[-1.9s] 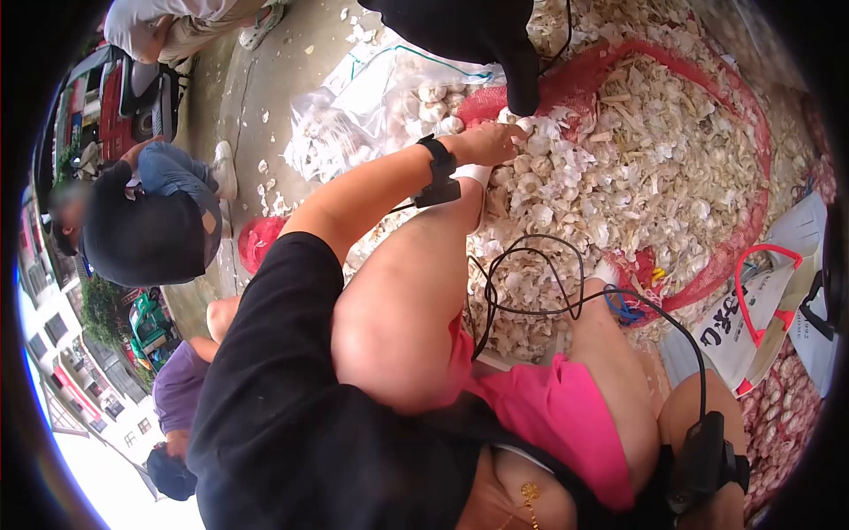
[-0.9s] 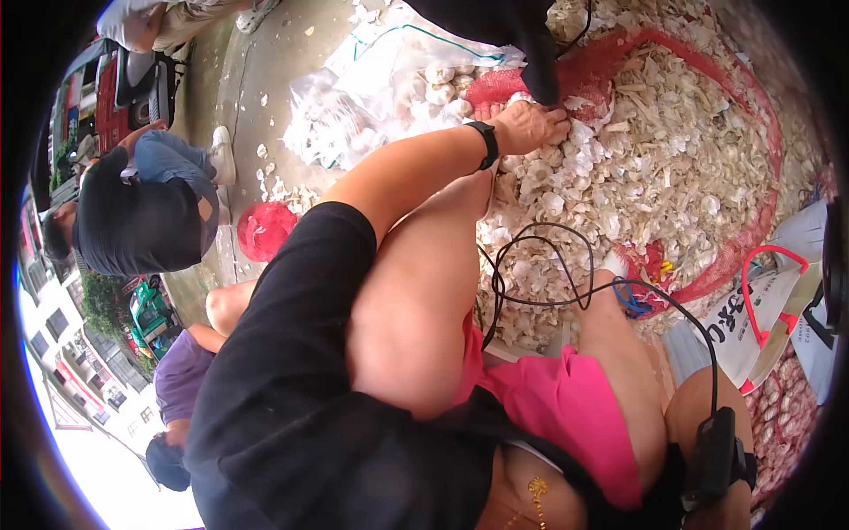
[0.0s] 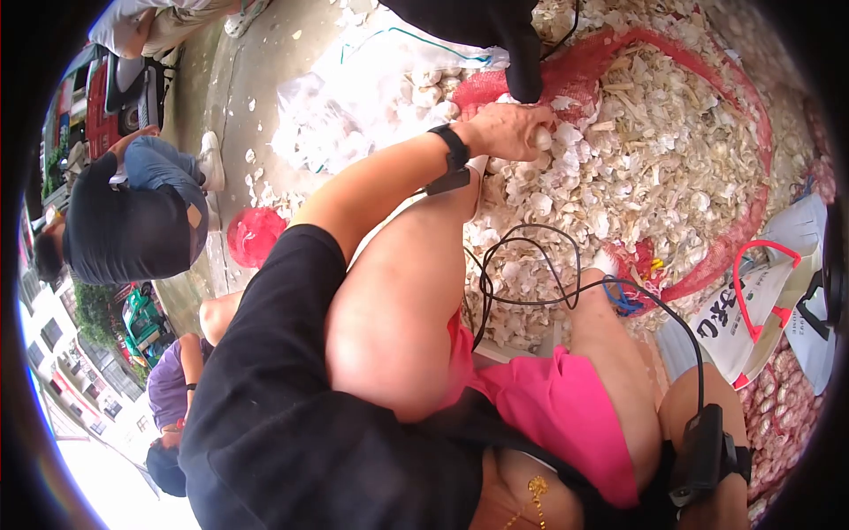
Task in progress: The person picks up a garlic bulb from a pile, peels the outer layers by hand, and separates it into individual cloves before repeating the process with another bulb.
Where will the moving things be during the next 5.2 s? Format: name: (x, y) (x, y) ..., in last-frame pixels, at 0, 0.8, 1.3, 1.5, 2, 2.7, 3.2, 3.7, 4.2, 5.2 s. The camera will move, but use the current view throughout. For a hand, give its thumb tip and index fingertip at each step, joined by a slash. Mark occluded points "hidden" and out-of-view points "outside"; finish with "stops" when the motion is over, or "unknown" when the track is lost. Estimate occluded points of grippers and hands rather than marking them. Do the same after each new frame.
large white garlic bulb: (541, 138) (615, 160) (639, 149) (651, 158) (639, 177) (646, 169) (639, 165) (648, 169) (633, 170) (645, 179)
left hand: (537, 146)/(547, 128) (623, 188)/(629, 173) (642, 189)/(670, 128) (640, 179)/(664, 136) (630, 145)/(625, 138) (629, 158)/(625, 140) (645, 177)/(636, 152) (630, 136)/(618, 145) (643, 143)/(633, 146) (633, 144)/(622, 141)

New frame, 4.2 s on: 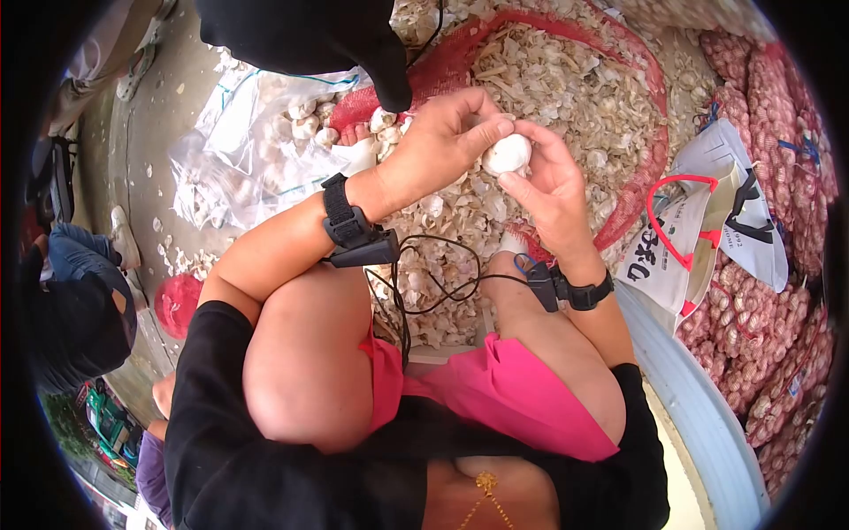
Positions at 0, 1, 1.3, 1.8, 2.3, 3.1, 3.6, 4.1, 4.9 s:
large white garlic bulb: (507, 154) (522, 158) (516, 149) (516, 155) (527, 155) (518, 154) (495, 155) (471, 158) (380, 128)
left hand: (511, 125)/(502, 130) (502, 128)/(492, 128) (513, 145)/(509, 135) (499, 131)/(490, 131) (512, 136)/(507, 139) (513, 155)/(517, 141) (491, 121)/(514, 164) (473, 123)/(493, 174) (331, 108)/(336, 117)
right hand: (505, 176)/(516, 121) (519, 168)/(524, 128) (508, 172)/(520, 123) (503, 176)/(520, 128) (503, 175)/(524, 119) (501, 167)/(525, 125) (494, 177)/(513, 154) (482, 174)/(497, 178) (485, 189)/(488, 185)

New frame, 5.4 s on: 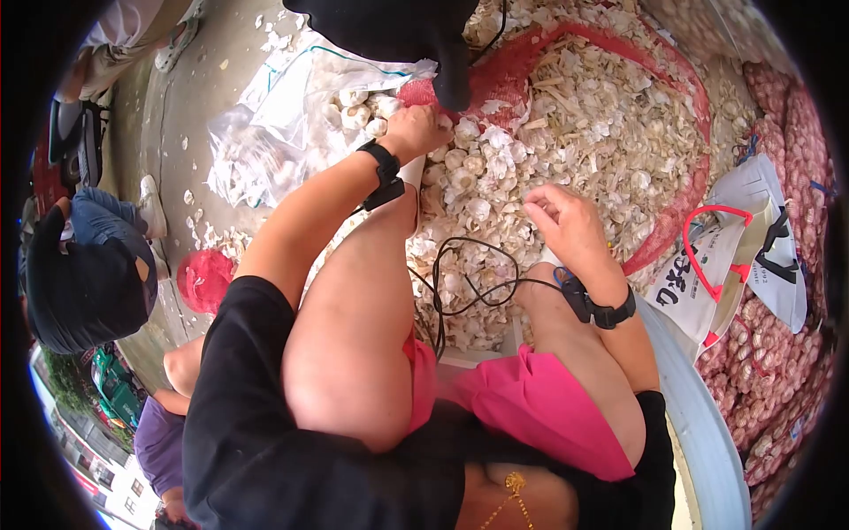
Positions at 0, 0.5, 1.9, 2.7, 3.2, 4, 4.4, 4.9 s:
small white garlic bulb: (439, 123) (536, 176) (573, 173) stops
left hand: (453, 130)/(429, 119) (544, 151)/(502, 193) (564, 178)/(556, 163) (553, 164)/(552, 160) (562, 175)/(563, 153) (548, 164)/(549, 160) (555, 171)/(557, 155) (552, 157)/(551, 152)
right hand: (531, 208)/(533, 201) (533, 192)/(536, 162) (561, 185)/(572, 151) (572, 184)/(574, 150) (563, 188)/(576, 151) (576, 185)/(566, 150) (567, 185)/(573, 148) (579, 181)/(562, 156)

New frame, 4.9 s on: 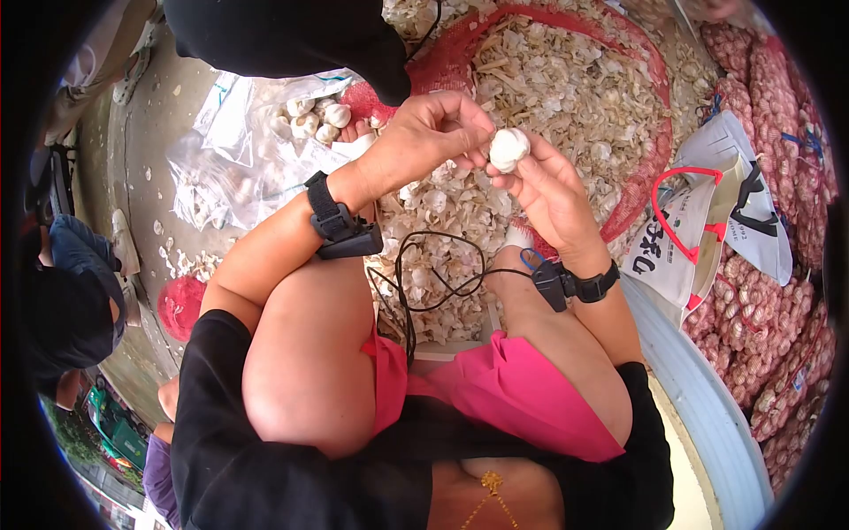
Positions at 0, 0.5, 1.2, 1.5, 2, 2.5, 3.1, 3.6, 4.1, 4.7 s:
large white garlic bulb: (337, 115) (337, 115) (337, 115) (337, 115) (337, 115) (337, 115) (328, 132) (371, 135) (506, 146) (514, 159)
small white garlic bulb: (509, 148) (490, 147) (470, 161) (456, 160) hidden hidden hidden hidden hidden hidden
clear plastic bag holding garlic: (251, 146) (251, 146) (251, 146) (251, 146) (251, 146) (231, 142) (253, 140) stops
left hand: (490, 136)/(491, 133) (488, 138)/(508, 136) (474, 132)/(499, 165) (471, 144)/(480, 160) (326, 114)/(323, 96) (290, 116)/(288, 112) (335, 142)/(331, 139) (348, 130)/(371, 119) (474, 112)/(484, 153) (490, 114)/(508, 172)
right hand: (522, 157)/(503, 135) (504, 163)/(511, 146) (492, 162)/(492, 151) (497, 160)/(495, 143) (507, 166)/(505, 146) (505, 170)/(504, 149) (503, 173)/(500, 155) (506, 174)/(502, 157) (502, 166)/(514, 135) (509, 171)/(516, 140)

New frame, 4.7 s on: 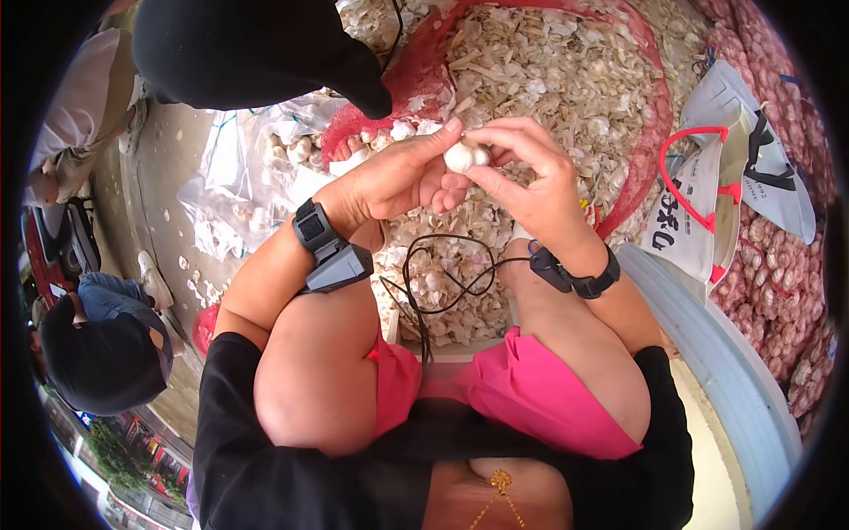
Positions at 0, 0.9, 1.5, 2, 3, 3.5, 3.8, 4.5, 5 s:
large white garlic bulb: (466, 156) (455, 167) (441, 168) (445, 169) (441, 170) (446, 162) (442, 168) (452, 173) (441, 186)
left hand: (450, 114)/(481, 167) (460, 133)/(469, 188) (442, 112)/(464, 177) (446, 126)/(470, 190) (448, 129)/(462, 179) (449, 121)/(471, 179) (449, 125)/(454, 178) (464, 129)/(464, 181) (461, 135)/(451, 195)
right hand: (477, 167)/(475, 134) (483, 154)/(474, 149) (462, 173)/(458, 153) (471, 157)/(468, 164) (471, 158)/(475, 153) (491, 146)/(483, 124) (472, 160)/(466, 149) (477, 160)/(480, 150) (464, 172)/(463, 166)

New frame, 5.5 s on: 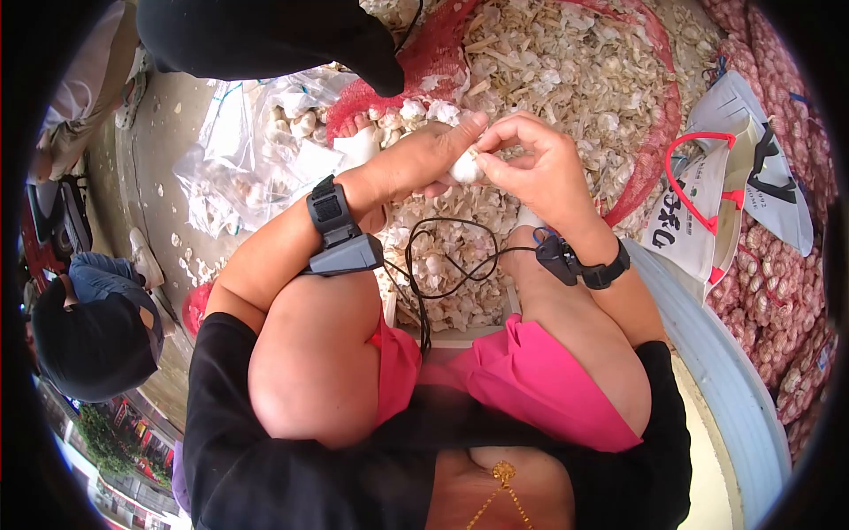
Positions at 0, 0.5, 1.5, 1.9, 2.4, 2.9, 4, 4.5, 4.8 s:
large white garlic bulb: (467, 166) (471, 164) (472, 152) (481, 146) (479, 133) (480, 139) stops
left hand: (482, 115)/(470, 175) (491, 115)/(469, 176) (477, 102)/(491, 145) (477, 104)/(493, 130) (471, 102)/(501, 114) (483, 160)/(500, 120) (480, 160)/(498, 125) stops
right hand: (487, 157)/(486, 144) (497, 152)/(491, 144) (498, 145)/(502, 138) (508, 133)/(512, 125) (525, 126)/(521, 103) (503, 144)/(504, 136) (517, 133)/(517, 125) (504, 139)/(506, 132) (505, 142)/(509, 136)

